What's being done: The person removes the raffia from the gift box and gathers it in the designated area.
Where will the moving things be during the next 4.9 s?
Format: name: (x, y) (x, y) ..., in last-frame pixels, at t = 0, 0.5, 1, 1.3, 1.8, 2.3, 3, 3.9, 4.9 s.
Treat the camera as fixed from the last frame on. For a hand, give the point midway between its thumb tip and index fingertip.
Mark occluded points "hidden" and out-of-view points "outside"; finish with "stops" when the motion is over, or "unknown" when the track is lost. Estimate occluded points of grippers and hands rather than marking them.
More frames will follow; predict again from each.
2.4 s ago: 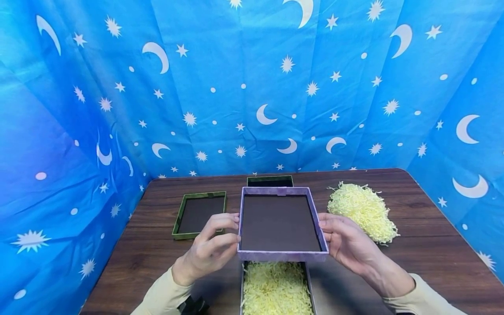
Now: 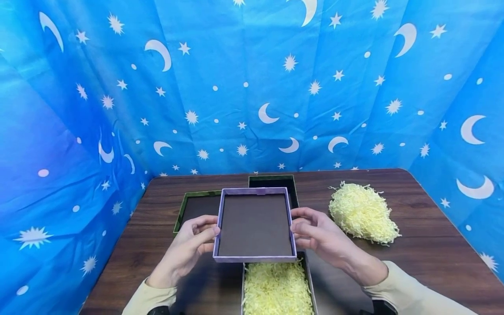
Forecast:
purple box lid: (254, 225) (239, 227) (225, 231) (218, 235) (208, 236) (199, 240) (189, 250) (184, 258) (183, 265)
left hand: (225, 226) (210, 228) (196, 232) (189, 235) (181, 236) (171, 241) (160, 250) (158, 256) (158, 267)
right hand: (292, 220) (278, 224) (264, 228) (257, 229) (247, 230) (236, 234) (227, 247) (220, 261) (218, 261)

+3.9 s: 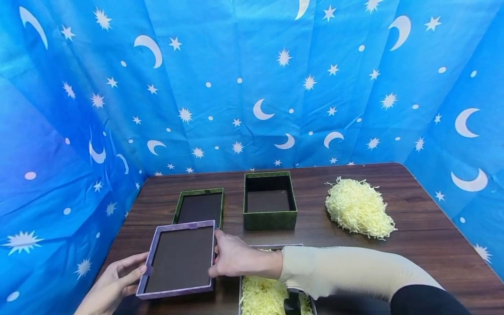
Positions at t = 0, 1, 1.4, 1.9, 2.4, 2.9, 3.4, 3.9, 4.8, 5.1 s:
purple box lid: (180, 259) (179, 265) (180, 268) (180, 272) stops
left hand: (153, 257) (154, 267) (156, 271) (157, 276) (158, 277) (159, 278) (159, 278) (159, 272) (186, 247) (196, 246)
right hand: (217, 260) (215, 261) (213, 263) (214, 271) (214, 277) (212, 280) (209, 275) (205, 259) (222, 236) (233, 236)

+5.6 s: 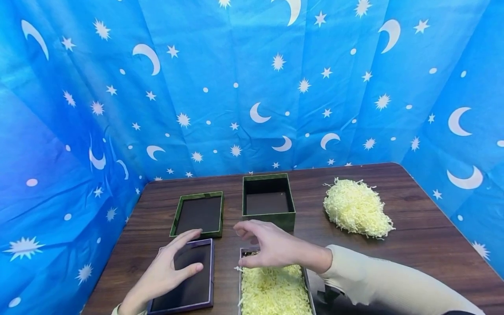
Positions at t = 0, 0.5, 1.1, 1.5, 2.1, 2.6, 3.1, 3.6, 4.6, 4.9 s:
left hand: (207, 245) (221, 247) (237, 255) (243, 262) (246, 267) unknown
right hand: (239, 244) (251, 254) (263, 269) (264, 278) (262, 289) (261, 296) (262, 296) (262, 295) (267, 283) (271, 278)

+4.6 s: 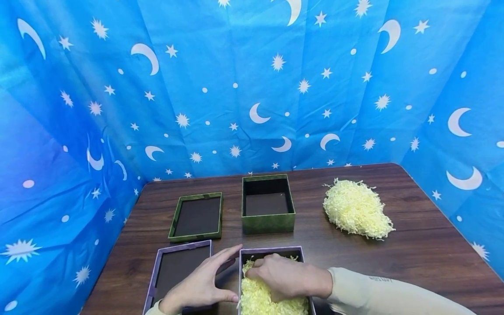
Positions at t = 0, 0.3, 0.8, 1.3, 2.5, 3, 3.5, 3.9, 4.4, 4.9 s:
right hand: (266, 285) (271, 280) (273, 279) (273, 274) (272, 264) (273, 260) (278, 250) (288, 238) (303, 231) (328, 229)

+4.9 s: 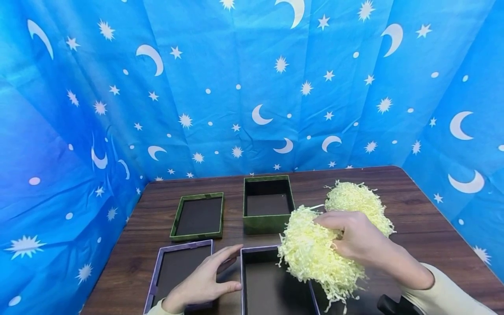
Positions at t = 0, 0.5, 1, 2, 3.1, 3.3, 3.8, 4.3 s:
bunch of yellow raffia: (320, 254) (320, 254) (320, 254) (320, 254) (375, 288) (375, 288) stops
right hand: (330, 230) (354, 239) (367, 249) (379, 266) (378, 275) (377, 273) (374, 275) (368, 271)

